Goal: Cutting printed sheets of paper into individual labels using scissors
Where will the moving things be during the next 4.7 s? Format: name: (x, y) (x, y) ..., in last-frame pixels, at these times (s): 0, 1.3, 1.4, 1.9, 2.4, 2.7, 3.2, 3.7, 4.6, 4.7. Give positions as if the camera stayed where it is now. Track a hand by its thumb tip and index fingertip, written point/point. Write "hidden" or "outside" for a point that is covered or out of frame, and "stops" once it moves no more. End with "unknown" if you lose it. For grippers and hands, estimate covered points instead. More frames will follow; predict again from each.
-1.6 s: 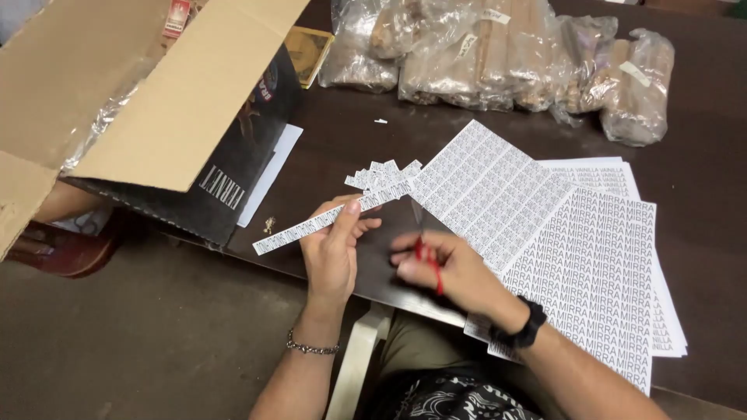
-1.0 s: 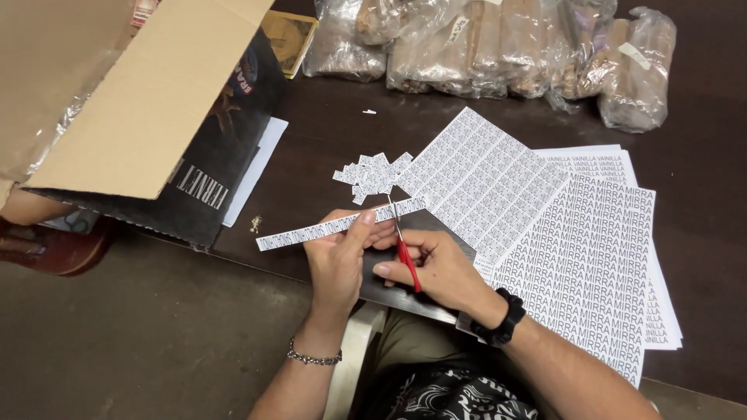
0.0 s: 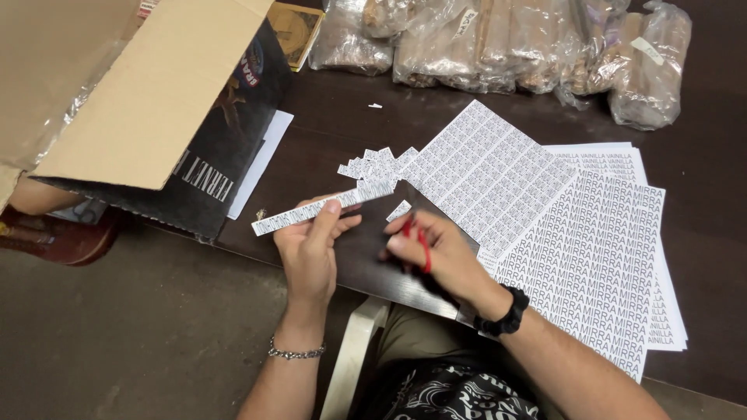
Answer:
red-handled scissors: (416, 233) (427, 211) (435, 207) (390, 243) (392, 240) (401, 231) (424, 215) (386, 252) stops
printed paper strip: (323, 208) (351, 229) (358, 224) (359, 211) (366, 213) (344, 215) (361, 229) (354, 206) (369, 219) (369, 219)
left hand: (339, 202)/(342, 204) (385, 226)/(386, 216) (373, 224)/(378, 215) (368, 208)/(374, 224) (376, 207)/(384, 219) (367, 208)/(373, 213) (382, 230)/(384, 224) (350, 208)/(359, 212) (370, 221)/(378, 232) (369, 222)/(378, 232)
right hand: (384, 246)/(383, 229) (391, 228)/(401, 207) (398, 223)/(411, 204) (369, 267)/(368, 254) (364, 263)/(365, 255) (372, 253)/(372, 242) (387, 232)/(397, 210) (364, 281)/(364, 261) (357, 275)/(360, 269) (357, 274)/(360, 269)

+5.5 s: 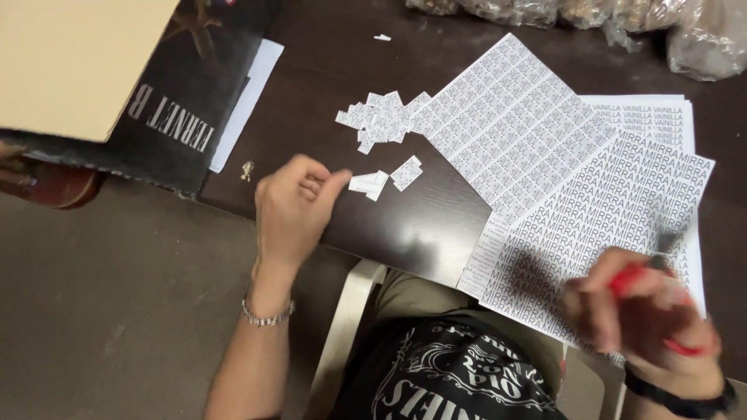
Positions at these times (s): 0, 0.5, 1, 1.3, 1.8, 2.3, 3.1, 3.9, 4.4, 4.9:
red-handled scissors: (663, 280) (746, 328) outside outside outside (737, 249) (606, 251) (603, 244) (614, 248) (612, 248)
Sandalo Hindu label sheet: (514, 126) (514, 126) (527, 125) (541, 119) (532, 119) (611, 242) (573, 60) (576, 78) (571, 78) (567, 86)
left hand: (347, 174)/(325, 187) (423, 228)/(406, 160) (490, 218)/(528, 185) (498, 196)/(550, 203) (501, 179)/(560, 186) (541, 264)/(532, 263) (531, 94)/(517, 101) (531, 121)/(519, 124) (526, 127)/(513, 129) (526, 137)/(514, 138)
right hand: (688, 314)/(618, 287) outside/(667, 326) outside/(704, 345) outside/(721, 358) outside (679, 245)/(666, 224) (571, 266)/(564, 245) (567, 257)/(567, 236) (565, 255)/(567, 239) (561, 251)/(568, 243)

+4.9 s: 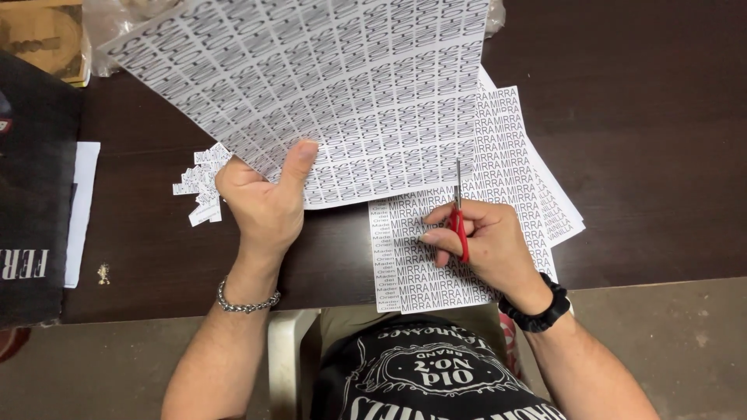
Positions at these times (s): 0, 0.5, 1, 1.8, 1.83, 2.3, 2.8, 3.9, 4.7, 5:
red-handled scissors: (458, 212) (463, 213) (465, 213) (470, 215) (470, 216) (472, 210) (472, 208) (478, 203) (483, 193) (478, 197)
Sandalo Hindu label sheet: (338, 93) (351, 101) (353, 108) (364, 116) (365, 116) (372, 132) (370, 138) (385, 163) (385, 174) (382, 174)
left hand: (326, 151)/(319, 156) (331, 156)/(325, 161) (334, 163)/(326, 168) (336, 185)/(328, 187) (335, 186)/(327, 188) (335, 206)/(325, 206) (336, 211)/(327, 212) (346, 228)/(336, 226) (348, 238)/(332, 221) (357, 222)/(342, 208)
right hand: (419, 237)/(423, 225) (424, 234)/(424, 223) (425, 233)/(425, 227) (431, 233)/(437, 231) (431, 234)/(436, 231) (424, 236)/(433, 229) (428, 240)/(434, 232) (428, 226)/(445, 236) (436, 227)/(447, 234) (432, 224)/(441, 227)

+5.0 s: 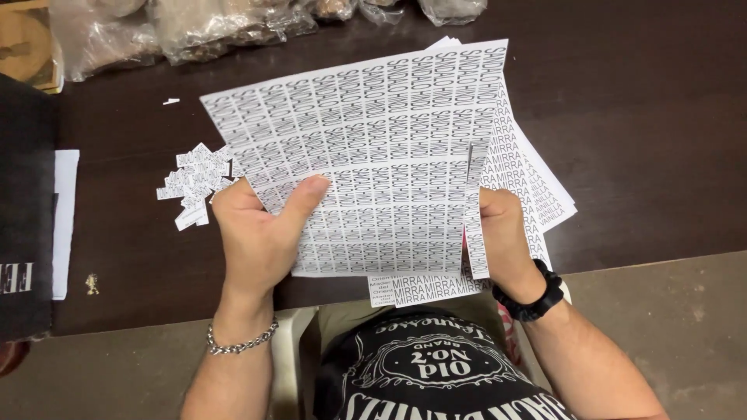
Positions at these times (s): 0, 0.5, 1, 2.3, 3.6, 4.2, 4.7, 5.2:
red-handled scissors: (467, 187) (469, 195) (468, 191) (477, 189) (561, 184) (496, 199) (475, 197) (419, 228)
printed paper strip: hidden hidden hidden hidden (375, 165) (346, 209) (306, 198) (345, 207)
Sandalo Hindu label sheet: (366, 168) (373, 188) (373, 192) (380, 229) (314, 159) stops
left hand: (344, 219)/(328, 205) (347, 214)/(333, 205) (345, 215)/(334, 210) (349, 218)/(342, 221) (323, 159)/(333, 183) (295, 201)/(306, 219) (357, 174)/(367, 195) (398, 212)/(401, 224)
right hand: (421, 217)/(431, 219) (429, 219)/(449, 227) (422, 220)/(445, 230) (421, 206)/(454, 221) (575, 223)/(511, 141) (434, 225)/(448, 203) (426, 228)/(425, 204) (388, 262)/(390, 244)

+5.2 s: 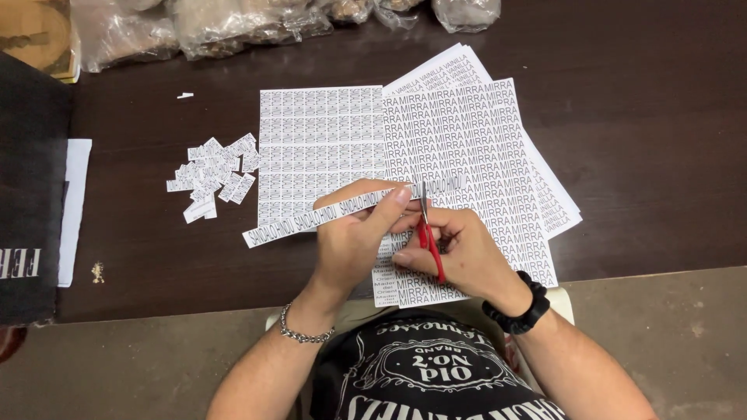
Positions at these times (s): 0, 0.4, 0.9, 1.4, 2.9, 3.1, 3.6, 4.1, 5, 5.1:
red-handled scissors: (425, 229) (424, 228) (427, 214) (483, 177) (217, 246) (218, 235) (241, 184) (211, 251) (235, 187) (235, 182)
printed paper strip: (353, 205) (352, 207) (324, 208) (354, 197) (142, 249) (135, 242) (156, 243) (148, 220) (166, 237) (175, 239)
left hand: (405, 213)/(407, 224) (401, 210)/(405, 218) (396, 191)/(401, 202) (387, 199)/(386, 207) (165, 227)/(178, 229) (163, 219)/(180, 218) (192, 225)/(194, 219) (160, 219)/(173, 221) (195, 225)/(192, 205) (206, 229)/(201, 208)
right hand: (393, 262)/(395, 244) (393, 260)/(395, 246) (393, 246)/(391, 230) (431, 194)/(443, 172) (199, 283)/(206, 279) (200, 269)/(210, 270) (206, 221)/(215, 196) (192, 292)/(194, 275) (195, 224)/(208, 194) (200, 222)/(210, 191)

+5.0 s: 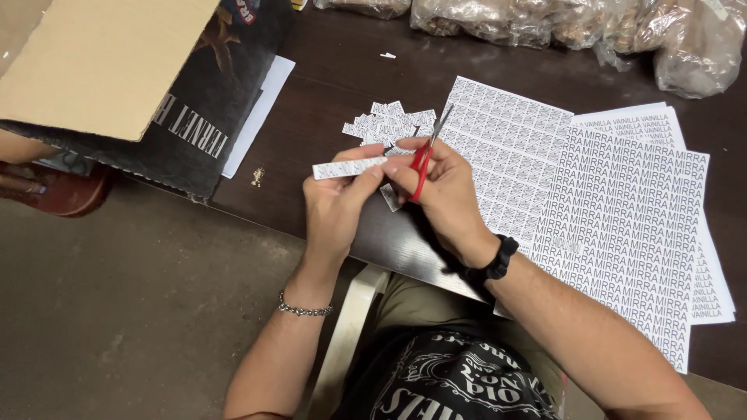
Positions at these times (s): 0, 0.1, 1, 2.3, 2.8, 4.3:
red-handled scissors: (427, 149) (428, 146) (388, 191) outside outside outside
printed paper strip: (349, 168) (354, 173) (375, 152) hidden hidden hidden
Sandalo Hindu label sheet: (497, 161) (497, 161) (497, 161) (497, 161) (494, 160) (473, 165)
left hand: (380, 168)/(380, 150) (388, 175)/(387, 156) (366, 150)/(372, 162) (393, 183)/(385, 172) (505, 233)/(504, 217) (446, 233)/(465, 199)
right hand: (383, 167)/(395, 146) (384, 167)/(397, 145) (358, 212)/(359, 211) outside/(731, 348) (696, 402)/(720, 349) (691, 376)/(712, 333)

